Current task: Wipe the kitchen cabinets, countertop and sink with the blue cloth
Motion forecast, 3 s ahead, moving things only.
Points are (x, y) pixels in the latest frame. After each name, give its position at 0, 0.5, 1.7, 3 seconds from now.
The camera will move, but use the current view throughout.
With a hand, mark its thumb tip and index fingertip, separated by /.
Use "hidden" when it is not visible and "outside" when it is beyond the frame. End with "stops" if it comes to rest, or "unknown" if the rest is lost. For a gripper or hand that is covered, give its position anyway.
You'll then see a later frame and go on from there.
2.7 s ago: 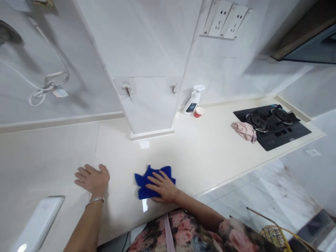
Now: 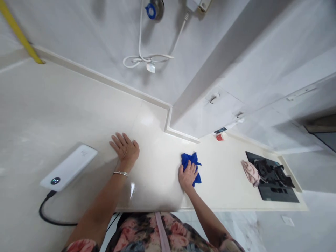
blue cloth: (191, 166) (152, 125) (153, 151) (157, 106)
left hand: (134, 142)/(123, 134) (133, 142)/(122, 135) (141, 145)/(137, 138) (153, 76)/(147, 66)
right hand: (183, 166)/(189, 160) (146, 131)/(149, 123) (147, 161)/(145, 149) (188, 192)/(185, 185)

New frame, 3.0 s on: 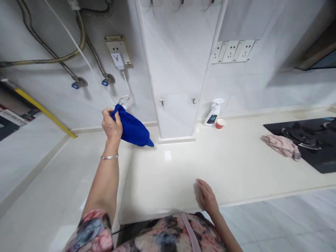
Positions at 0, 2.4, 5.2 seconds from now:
blue cloth: (131, 129) (148, 143) (148, 175)
left hand: (115, 114)/(112, 111) (157, 151)/(154, 143) (159, 181)/(156, 169)
right hand: (202, 192)/(196, 185) (202, 194)/(198, 188) (213, 191)/(211, 181)

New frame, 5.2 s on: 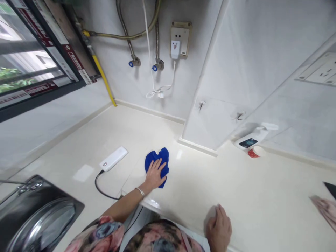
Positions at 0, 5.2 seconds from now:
blue cloth: (157, 165) (227, 172)
left hand: (164, 175)/(165, 162) (232, 190)/(235, 180)
right hand: (215, 217)/(217, 206) (211, 203)/(218, 200)

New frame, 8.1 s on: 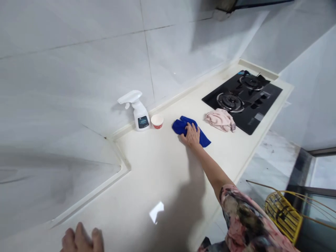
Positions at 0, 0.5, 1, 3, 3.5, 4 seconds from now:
blue cloth: (189, 130) (177, 114) (177, 127) (175, 134) (171, 117) (166, 132)
right hand: (183, 134)/(185, 129) (169, 117)/(168, 109) (168, 133)/(165, 124) (170, 142)/(169, 133) (164, 119)/(165, 113) (157, 141)/(154, 132)

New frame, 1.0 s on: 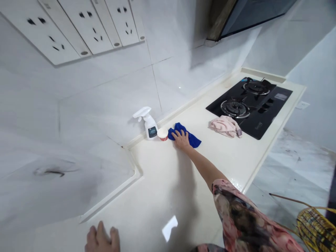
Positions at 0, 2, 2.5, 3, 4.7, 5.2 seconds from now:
blue cloth: (183, 135) (182, 142) (177, 126) (173, 140) (154, 190) (220, 190)
right hand: (175, 141)/(172, 133) (177, 149)/(177, 141) (171, 128)/(172, 122) (165, 148)/(163, 141) (152, 194)/(148, 181) (217, 195)/(213, 182)

